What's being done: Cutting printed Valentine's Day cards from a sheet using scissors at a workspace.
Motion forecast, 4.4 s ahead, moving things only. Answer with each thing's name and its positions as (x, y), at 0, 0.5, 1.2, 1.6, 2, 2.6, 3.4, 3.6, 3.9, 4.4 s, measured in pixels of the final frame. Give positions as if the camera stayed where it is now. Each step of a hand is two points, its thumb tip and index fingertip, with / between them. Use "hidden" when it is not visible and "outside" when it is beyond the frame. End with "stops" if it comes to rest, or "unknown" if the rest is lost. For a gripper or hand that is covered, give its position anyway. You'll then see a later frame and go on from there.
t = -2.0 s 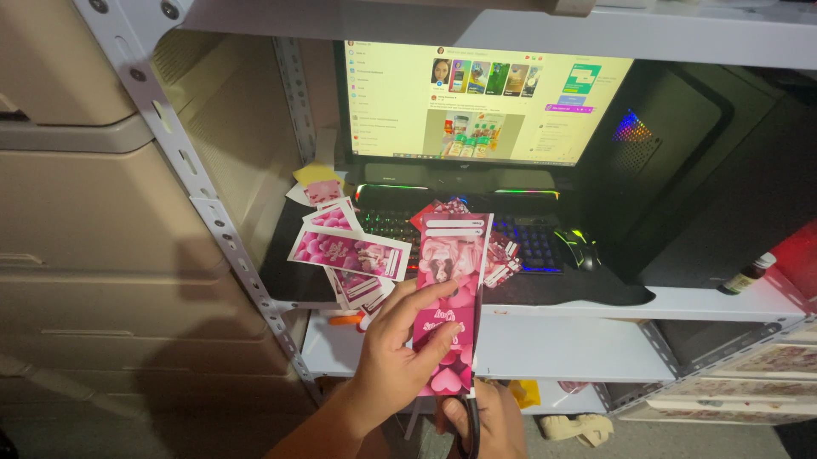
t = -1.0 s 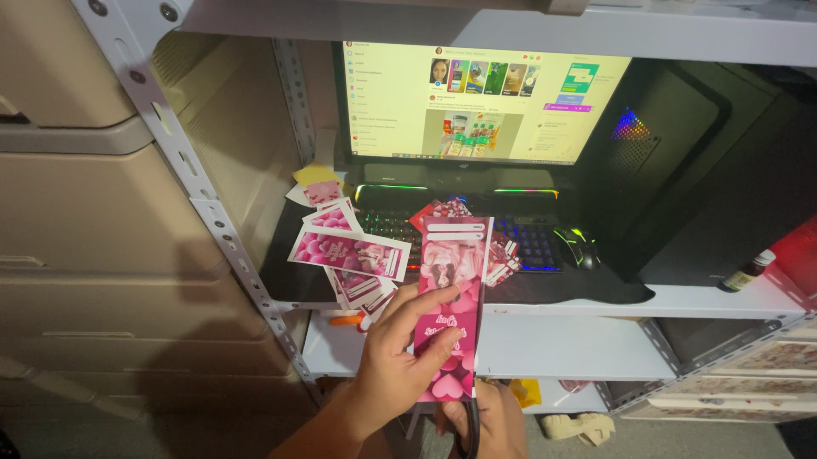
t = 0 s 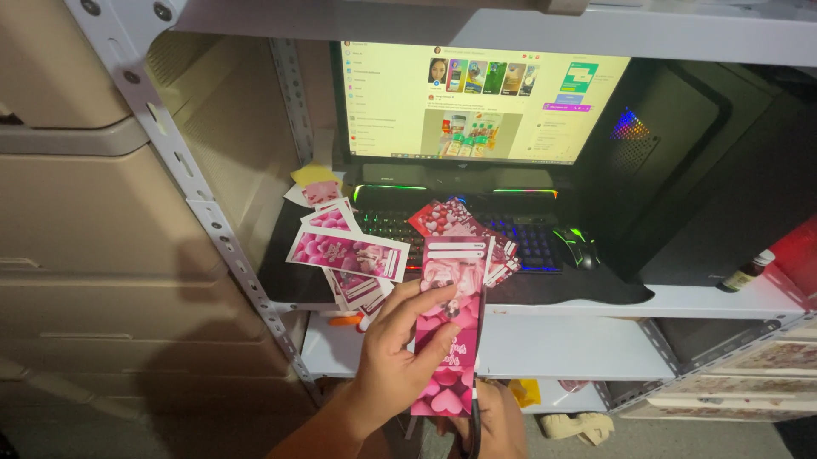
black and white scissors: (475, 386) (477, 384) (476, 384) (475, 382) (479, 387) (478, 387) (486, 351) (500, 336) (503, 338) (517, 348)
pink Valentine's card, trimmed: (449, 326) (440, 331) (439, 332) (439, 332) (443, 341) (442, 336) (439, 321) (431, 300) (442, 290) (455, 238)
left hand: (454, 323)/(451, 290) (456, 332)/(454, 297) (454, 335)/(452, 301) (454, 337)/(453, 303) (457, 345)/(457, 310) (456, 345)/(456, 311) (455, 336)/(455, 300) (449, 324)/(444, 283) (452, 316)/(425, 256) (433, 249)/(456, 236)
right hand: (435, 396)/(442, 430) (453, 421)/(436, 406) (454, 414)/(442, 388) (445, 401)/(437, 404) (450, 400)/(456, 375) (450, 398)/(445, 370) (457, 371)/(447, 363) (474, 360)/(460, 373) (480, 362)/(465, 379) (493, 366)/(482, 399)

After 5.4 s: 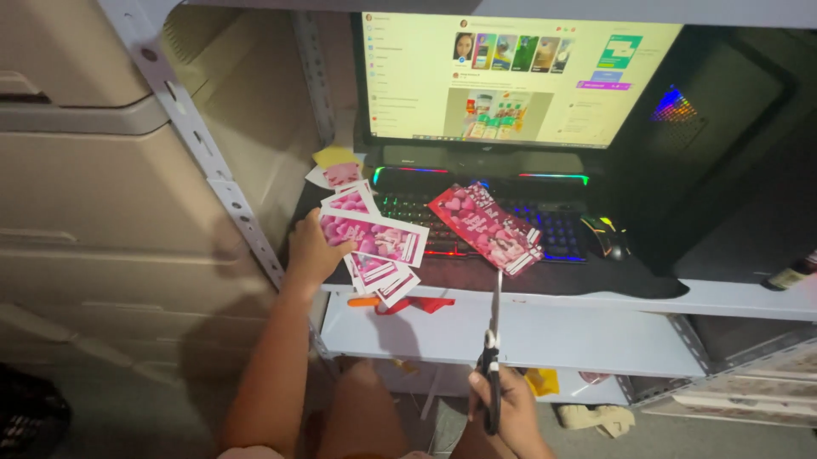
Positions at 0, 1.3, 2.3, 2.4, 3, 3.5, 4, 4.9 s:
black and white scissors: (492, 351) (594, 311) (490, 369) (489, 367) stops
pink Valentine's card with white border: (371, 237) (419, 264) (387, 282) (386, 281) (379, 282) (377, 284) (380, 285) (386, 284)
left hand: (354, 244)/(320, 214) (391, 301)/(389, 251) (460, 301)/(448, 264) (461, 302)/(451, 269) stops
right hand: (470, 375)/(474, 388) (505, 321)/(524, 316) (483, 421)/(458, 396) (485, 421)/(458, 397) (486, 416)/(455, 389) (483, 409)/(453, 398) (482, 413)/(451, 398) (482, 409)/(454, 414)

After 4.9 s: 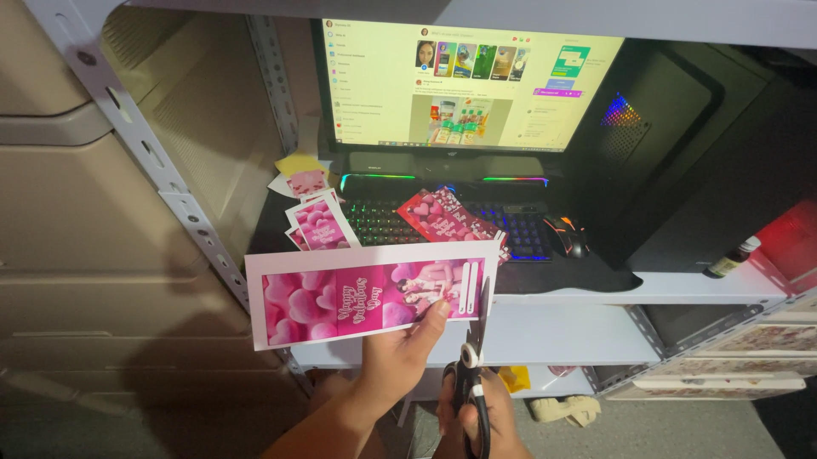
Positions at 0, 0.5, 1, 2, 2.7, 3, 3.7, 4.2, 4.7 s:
black and white scissors: (471, 363) (472, 361) (478, 361) (466, 362) (455, 380) (464, 380) stops
pink Valentine's card with white border: (371, 295) (373, 294) (384, 302) (397, 224) (425, 211) (440, 232) stops
left hand: (444, 305)/(434, 274) (444, 304)/(438, 275) (450, 314)/(444, 281) (421, 283)/(365, 231) (430, 293)/(418, 249) (435, 308)/(441, 271) (440, 319)/(446, 278) stops
right hand: (472, 410)/(442, 416) (471, 407)/(447, 429) (477, 409)/(445, 408) (456, 396)/(439, 439) (445, 430)/(442, 440) (431, 432)/(436, 441) (471, 428)/(437, 418) (471, 423)/(436, 421) (474, 427)/(438, 429)

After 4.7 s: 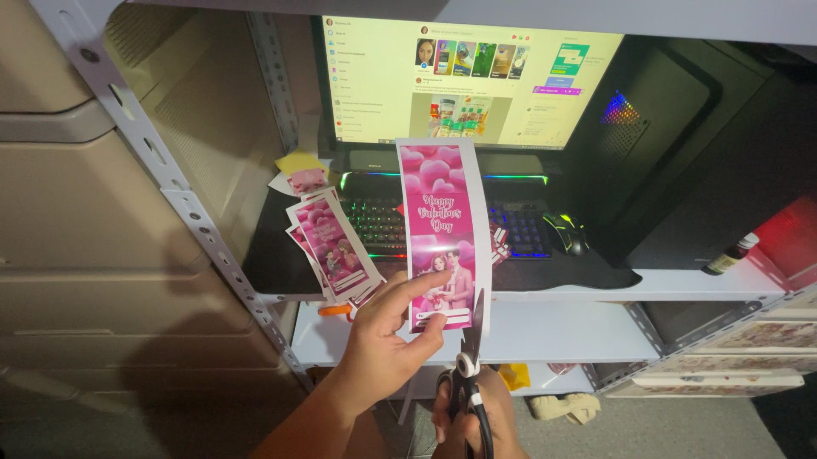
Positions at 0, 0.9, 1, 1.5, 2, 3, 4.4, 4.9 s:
right hand: (475, 421)/(439, 424) (477, 422)/(442, 431) (477, 421)/(442, 428) (478, 419)/(443, 432) (474, 419)/(443, 427) (465, 419)/(440, 442) stops

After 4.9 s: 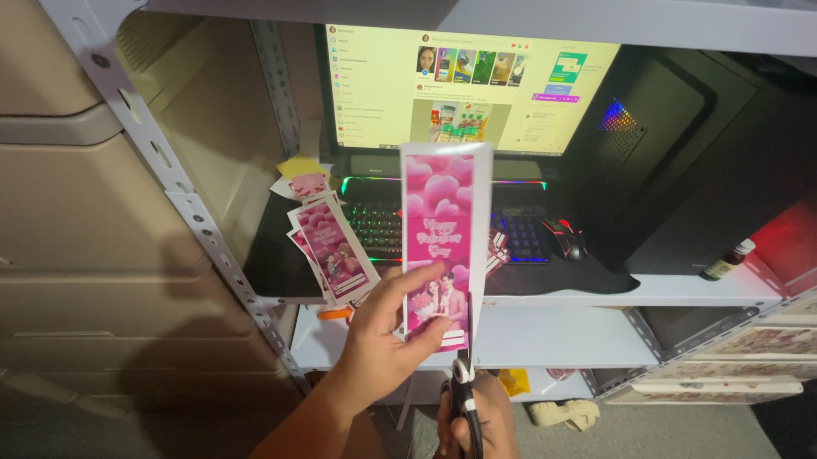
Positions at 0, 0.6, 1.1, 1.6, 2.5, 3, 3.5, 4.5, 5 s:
black and white scissors: (462, 376) (463, 381) (461, 381) (464, 382) (465, 392) stops
pink Valentine's card with white border: (443, 247) (444, 265) (442, 265) (447, 270) (444, 287) (446, 290) stops
right hand: (461, 422)/(440, 442) (448, 421)/(435, 440) (446, 418)/(437, 440) (447, 415)/(437, 436) (445, 418)/(439, 428) (443, 418)/(438, 429) (445, 423)/(438, 431) (444, 418)/(439, 433) (446, 417)/(440, 425)

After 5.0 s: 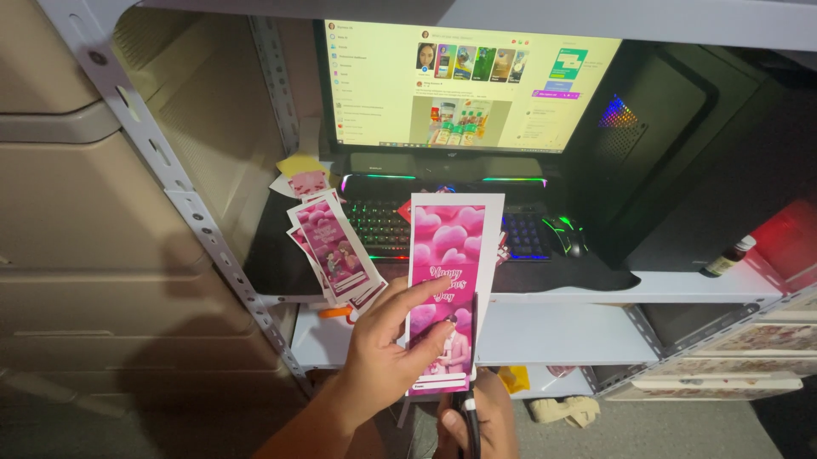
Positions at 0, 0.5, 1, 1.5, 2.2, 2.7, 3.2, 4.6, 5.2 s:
pink Valentine's card with white border: (449, 293) (446, 305) (448, 309) (452, 313) (452, 313) (456, 323) (456, 321) (449, 342) (447, 341)
left hand: (449, 321)/(447, 279) (449, 316)/(446, 280) (451, 319)/(449, 283) (452, 323)/(452, 288) (452, 323)/(453, 287) (457, 331)/(458, 294) (456, 330)/(458, 294) (457, 325)/(454, 286) (456, 323)/(455, 283)
right hand: (447, 414)/(441, 422) (449, 418)/(432, 409) (448, 415)/(429, 393) (449, 416)/(429, 381) (446, 409)/(428, 379) (449, 410)/(432, 376) (447, 404)/(429, 375) (437, 377)/(427, 368) (444, 413)/(421, 383)

